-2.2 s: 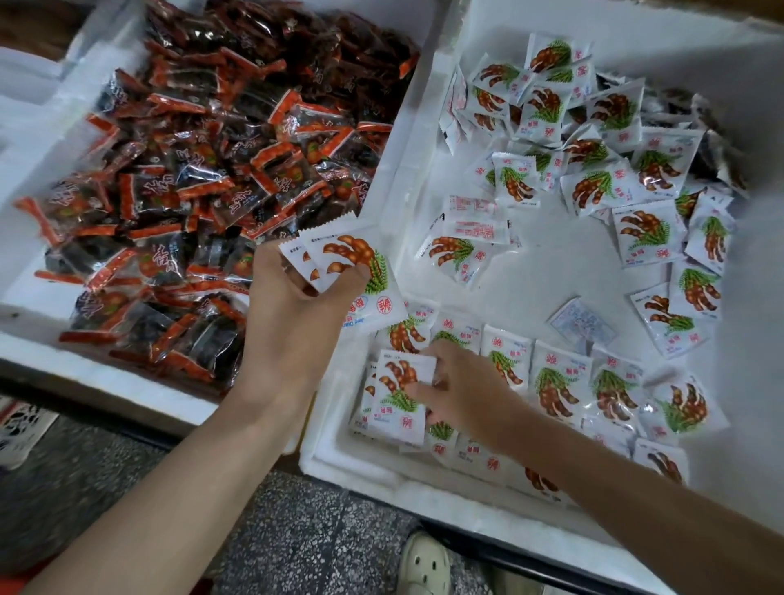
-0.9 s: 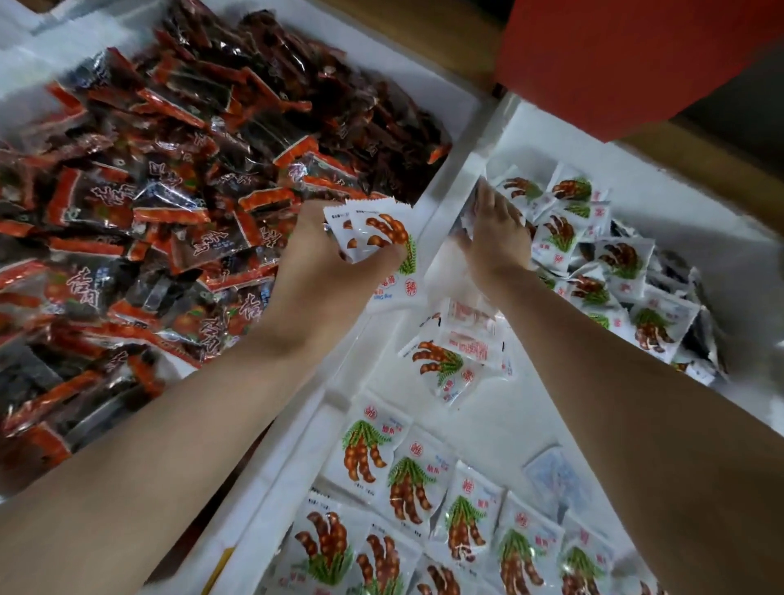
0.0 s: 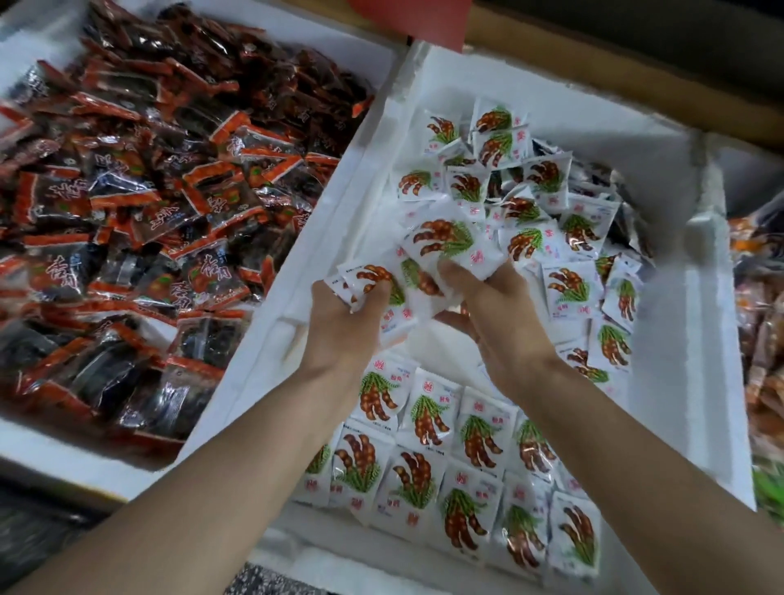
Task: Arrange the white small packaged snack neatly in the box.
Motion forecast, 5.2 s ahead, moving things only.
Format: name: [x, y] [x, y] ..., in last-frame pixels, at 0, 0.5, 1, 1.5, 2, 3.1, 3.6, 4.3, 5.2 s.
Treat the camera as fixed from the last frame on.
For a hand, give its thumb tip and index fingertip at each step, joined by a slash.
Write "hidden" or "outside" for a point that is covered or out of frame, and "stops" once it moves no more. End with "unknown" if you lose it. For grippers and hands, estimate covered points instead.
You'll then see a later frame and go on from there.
bunch of white snack packets: [371, 292] [362, 310] [313, 312] [323, 338] [332, 369] [363, 397] [368, 405] [422, 451] [459, 445]
white tamarind snack packet: [446, 243] [441, 326] [372, 449] [370, 452] [356, 478] [356, 478] [356, 478] hidden hidden
white tamarind snack packet: [419, 280] [407, 357] [362, 358] [372, 385] [385, 428] [444, 494] [423, 494] [417, 519] [417, 519]
left hand: [384, 280]/[361, 277] [415, 340]/[373, 297] [365, 362]/[322, 297] [377, 389]/[331, 323] [388, 424]/[351, 368] [395, 417]/[379, 383] [400, 425]/[388, 390] [454, 488]/[460, 447] [477, 473]/[478, 438]
right hand: [441, 259]/[443, 242] [438, 344]/[457, 364] [364, 468]/[393, 445] [367, 466]/[391, 426] [371, 477]/[395, 406] [441, 482]/[433, 446] [416, 462]/[415, 427] [450, 463]/[454, 425] [520, 458]/[508, 447]

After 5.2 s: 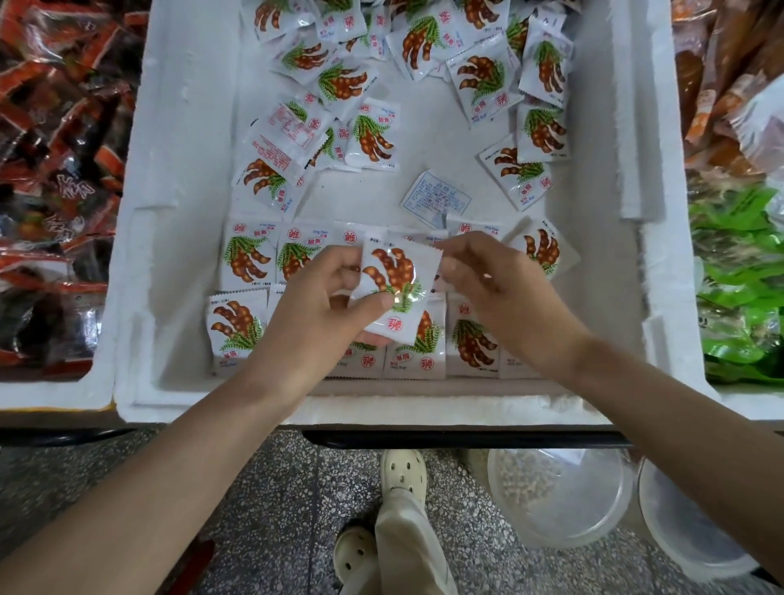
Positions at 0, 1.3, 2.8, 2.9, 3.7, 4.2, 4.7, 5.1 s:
bunch of white snack packets: [396, 285] [386, 334] stops
white tamarind snack packet: [372, 135] [372, 135] [294, 159] [294, 159] [235, 241] hidden hidden hidden
white tamarind snack packet: hidden hidden [204, 159] [189, 160] [31, 199] [145, 192] [296, 221] [290, 238]
left hand: [390, 293]/[384, 262] [344, 240]/[347, 186] [294, 164]/[239, 148] [268, 168]/[219, 150] [126, 208]/[73, 171] [209, 195]/[178, 167] [274, 242]/[263, 191] [277, 237]/[268, 187]
right hand: [436, 269]/[428, 264] [419, 234]/[417, 178] [302, 208]/[317, 206] [300, 202]/[312, 213] [231, 238]/[228, 215] [225, 202]/[221, 204] [304, 203]/[309, 203] [300, 199]/[301, 174]

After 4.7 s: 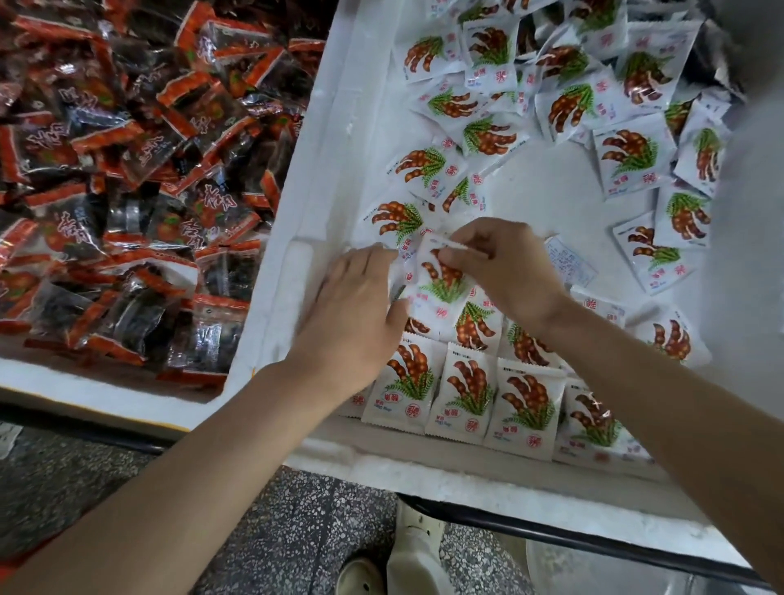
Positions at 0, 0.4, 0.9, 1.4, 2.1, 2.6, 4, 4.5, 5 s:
white tamarind snack packet: [441, 276] [426, 293] stops
white tamarind snack packet: [490, 137] [490, 137] [487, 139] [568, 171] [483, 310] hidden [488, 307] stops
white tamarind snack packet: [424, 166] [424, 166] [446, 168] [441, 154] [464, 220] [541, 285] [542, 332] stops
white tamarind snack packet: hidden hidden hidden [500, 219] [500, 219] [500, 219] [460, 218] [608, 214] [660, 286]
white tamarind snack packet: [394, 220] [394, 220] [394, 220] [394, 220] [394, 220] [394, 220] [411, 209] [546, 164] [590, 280]
left hand: [405, 288]/[399, 234] [408, 283]/[405, 230] [452, 189]/[437, 124] [481, 176]/[430, 140] [461, 223]/[464, 200] [536, 295]/[532, 261] [417, 218]/[416, 180] [532, 136]/[530, 107] [591, 281]/[602, 257]
right hand: [435, 251]/[441, 253] [430, 246]/[435, 220] [481, 143]/[504, 140] [584, 158]/[589, 190] [473, 287]/[469, 270] [555, 266]/[553, 264] [477, 217]/[485, 202] [644, 186]/[641, 196] [683, 262]/[682, 283]

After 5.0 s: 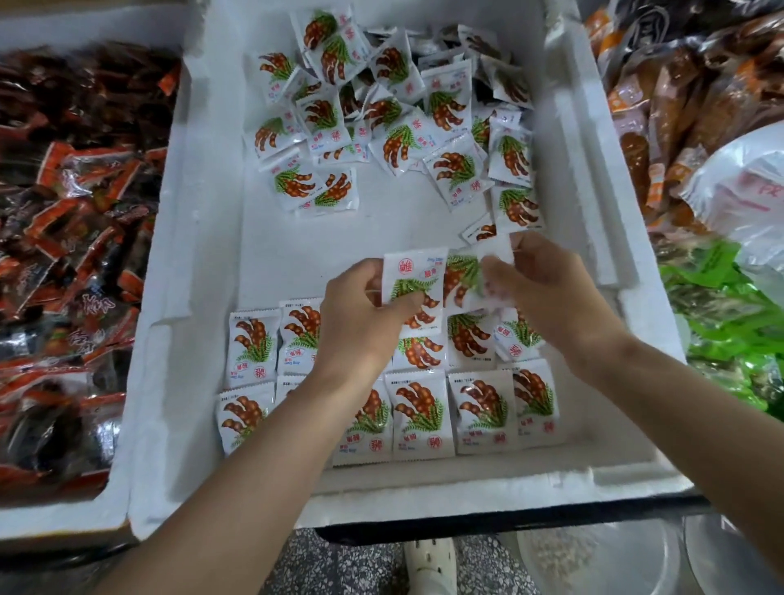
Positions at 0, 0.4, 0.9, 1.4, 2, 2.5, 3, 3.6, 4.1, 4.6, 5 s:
white tamarind snack packet: [475, 276] [480, 323] [470, 331] stops
white tamarind snack packet: [414, 288] [406, 294] [415, 303] [497, 369] [538, 414] [529, 402] stops
white tamarind snack packet: [458, 171] [458, 171] [458, 171] [458, 171] [458, 171] [458, 171] [463, 175] [433, 206] [398, 261] [380, 261] [386, 268]
white tamarind snack packet: [512, 155] [512, 155] [512, 155] [512, 155] [512, 155] [512, 155] [504, 154] [480, 160] [395, 207] [369, 211] [362, 225]
white tamarind snack packet: hidden hidden hidden hidden hidden hidden hidden hidden [447, 158] [452, 169] [443, 193]
white tamarind snack packet: [518, 209] [518, 209] [518, 209] [518, 209] [518, 209] [518, 209] [510, 212] [500, 217] [513, 223] stops
left hand: [421, 288]/[417, 267] [409, 290]/[409, 274] [419, 301]/[416, 284] [493, 359]/[484, 338] [485, 392]/[499, 348] [476, 291]/[482, 254] [469, 188]/[459, 132] [434, 208]/[426, 211] [409, 225]/[422, 221] [372, 228]/[371, 228] [385, 243]/[381, 230]
right hand: [486, 251]/[492, 269] [464, 288]/[470, 292] [456, 293]/[454, 291] [490, 322]/[490, 326] [534, 363]/[502, 357] [516, 234]/[509, 189] [509, 181]/[504, 130] [503, 159]/[502, 158] [428, 269]/[407, 250] [459, 177]/[474, 167] [449, 207]/[456, 196]

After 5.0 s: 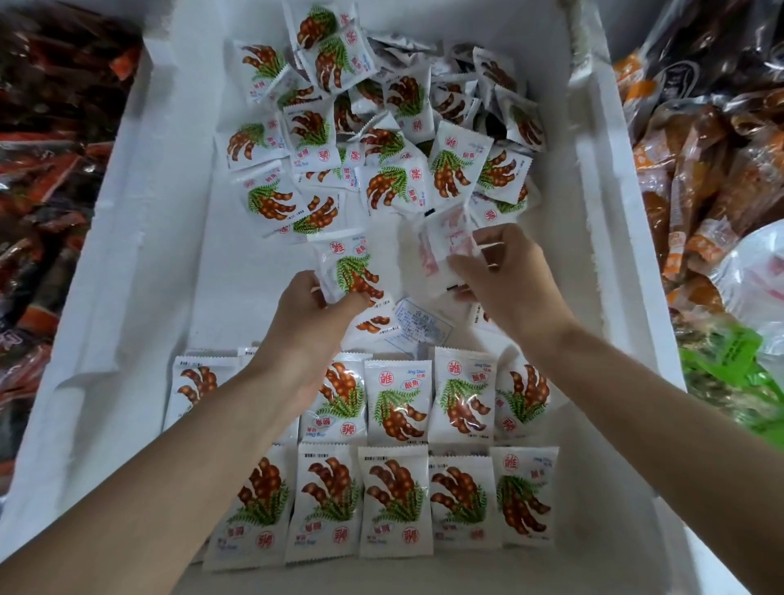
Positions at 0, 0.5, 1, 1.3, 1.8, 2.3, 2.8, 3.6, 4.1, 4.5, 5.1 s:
white tamarind snack packet: [371, 319] [351, 395] [197, 485] outside outside outside [33, 566] [124, 583] [293, 531] [346, 468] [335, 513]
white tamarind snack packet: [347, 267] [335, 321] [162, 401] outside outside [189, 514] [285, 481] [255, 513] [259, 514] stops
white tamarind snack packet: [447, 245] [383, 351] [324, 461] [165, 519] stops
left hand: [372, 291]/[369, 276] [365, 347]/[364, 319] [187, 418]/[164, 382] outside outside [122, 593]/[88, 525] [99, 524]/[36, 477] [173, 574]/[151, 523] [325, 539]/[279, 494] [273, 515]/[285, 437] [277, 529]/[294, 427]
right hand: [450, 257]/[460, 244] [383, 381]/[373, 327] [329, 426]/[354, 388] [193, 466]/[215, 431] [83, 524]/[104, 460] [188, 561]/[237, 460] [261, 476]/[277, 463] [258, 512]/[270, 439] [274, 576]/[276, 515] [341, 483]/[351, 467] [335, 478]/[342, 479]

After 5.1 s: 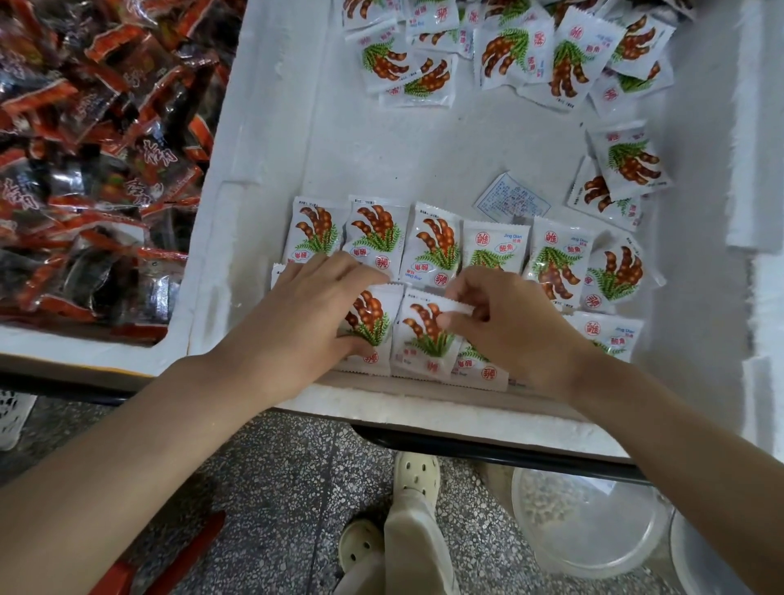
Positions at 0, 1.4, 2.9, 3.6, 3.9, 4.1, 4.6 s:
white tamarind snack packet: [630, 159] [557, 122] [523, 185] [413, 153] [271, 150] [211, 168] [239, 206]
white tamarind snack packet: [426, 80] [441, 103] [495, 138] [373, 109] [210, 103] [138, 121] [168, 169]
white tamarind snack packet: [383, 59] [404, 65] [402, 108] stops
white tamarind snack packet: [605, 196] hidden [619, 184] [548, 102] [348, 170] [304, 211] [285, 223]
left hand: [379, 341]/[400, 262] [455, 139]/[455, 80] [527, 178]/[520, 143] [420, 149]/[405, 108] [277, 144]/[251, 91] [221, 160]/[184, 110] [247, 206]/[214, 148]
right hand: [432, 309]/[441, 307] [538, 148]/[566, 90] [613, 209]/[613, 150] [538, 94]/[562, 97] [366, 162]/[377, 141] [327, 192]/[329, 172] [319, 166]/[320, 158]

